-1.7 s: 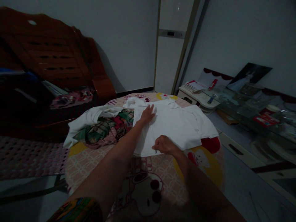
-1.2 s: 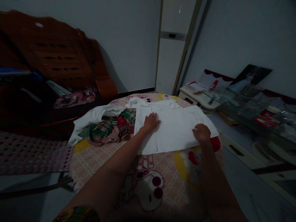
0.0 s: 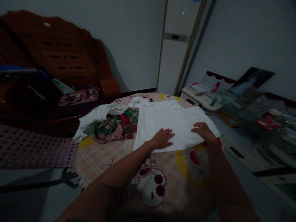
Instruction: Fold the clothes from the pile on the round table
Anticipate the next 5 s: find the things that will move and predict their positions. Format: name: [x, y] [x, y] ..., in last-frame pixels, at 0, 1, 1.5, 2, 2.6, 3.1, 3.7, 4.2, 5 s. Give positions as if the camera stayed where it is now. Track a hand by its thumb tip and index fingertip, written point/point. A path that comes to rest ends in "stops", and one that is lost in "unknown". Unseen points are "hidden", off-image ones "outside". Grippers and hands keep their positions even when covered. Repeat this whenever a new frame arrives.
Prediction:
left hand: [172, 144]/[174, 135] [175, 136]/[176, 135] [175, 137]/[176, 135] [172, 134]/[172, 137] [167, 137]/[168, 139] [168, 143]/[171, 136] [168, 143]/[172, 137] unknown
right hand: [191, 130]/[192, 129] [176, 112]/[174, 112] [175, 100]/[174, 101] [166, 99]/[166, 97] [172, 104]/[171, 105] [170, 108]/[172, 108] [169, 115]/[167, 113] [183, 133]/[182, 135] [180, 143]/[178, 136]

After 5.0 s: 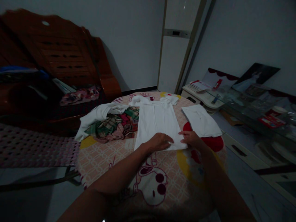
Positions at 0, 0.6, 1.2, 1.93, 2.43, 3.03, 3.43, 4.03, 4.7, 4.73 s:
left hand: [169, 144]/[174, 143] [169, 142]/[170, 141] [162, 122]/[164, 119] [161, 107]/[165, 103] [163, 111]/[164, 106] [170, 125]/[172, 118] [141, 127]/[138, 129] [142, 141]/[137, 143] [142, 131]/[145, 126] [142, 132]/[146, 126]
right hand: [181, 141]/[179, 134] [182, 137]/[180, 134] [164, 145]/[164, 142] [170, 144]/[163, 137] [165, 143]/[161, 137] [169, 140]/[168, 143] [163, 145]/[161, 145] [157, 150]/[158, 150] [155, 153]/[151, 150] [155, 153]/[151, 150]

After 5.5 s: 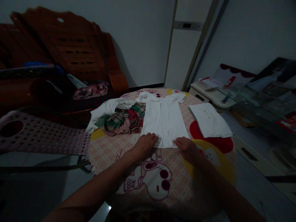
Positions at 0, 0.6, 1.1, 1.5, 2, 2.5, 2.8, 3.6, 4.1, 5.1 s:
white short-sleeved shirt: [164, 118] [164, 110] [163, 109] [165, 122] [165, 126] [166, 134] stops
left hand: [150, 148]/[156, 143] [152, 112]/[157, 107] [154, 123]/[156, 122] [151, 143]/[156, 145] [150, 155]/[151, 156] [152, 107]/[152, 110] [143, 101]/[143, 103] [144, 99]/[145, 98] [150, 101]/[151, 97] [149, 111]/[147, 103]
right hand: [181, 147]/[174, 145] [180, 113]/[176, 109] [175, 125]/[173, 124] [182, 146]/[182, 148] [183, 154]/[182, 157] [181, 116]/[181, 119] [182, 101]/[182, 102] [180, 98]/[181, 96] unknown

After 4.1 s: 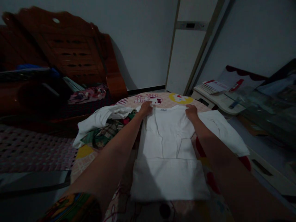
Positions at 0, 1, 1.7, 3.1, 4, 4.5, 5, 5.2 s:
left hand: [150, 108]/[152, 103] [149, 119]/[147, 110] [170, 130]/[175, 132] [145, 107]/[145, 106] [150, 119]/[152, 115] stops

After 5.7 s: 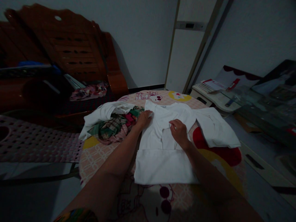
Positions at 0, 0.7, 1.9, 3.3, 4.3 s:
left hand: [151, 117]/[153, 113] [163, 128]/[166, 129] [163, 129]/[169, 126] [166, 125]/[168, 121] [170, 124]/[170, 120]
right hand: [173, 126]/[167, 124] [176, 112]/[175, 112] [190, 124]/[192, 125] [182, 116]/[179, 115] [179, 125]/[176, 123]

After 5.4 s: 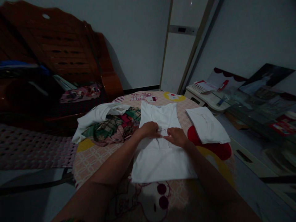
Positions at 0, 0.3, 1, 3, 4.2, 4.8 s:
white short-sleeved shirt: [162, 141] [163, 141] [163, 141] [163, 137] [162, 127] [162, 126]
left hand: [159, 136]/[155, 135] [155, 136]/[157, 136] [162, 137]/[160, 136] [152, 136]/[153, 135] [150, 116]/[152, 114] [151, 110]/[152, 109]
right hand: [165, 136]/[168, 136] [167, 134]/[167, 135] [168, 136]/[166, 136] [177, 138]/[174, 136] [171, 117]/[169, 115] [173, 111]/[171, 109]

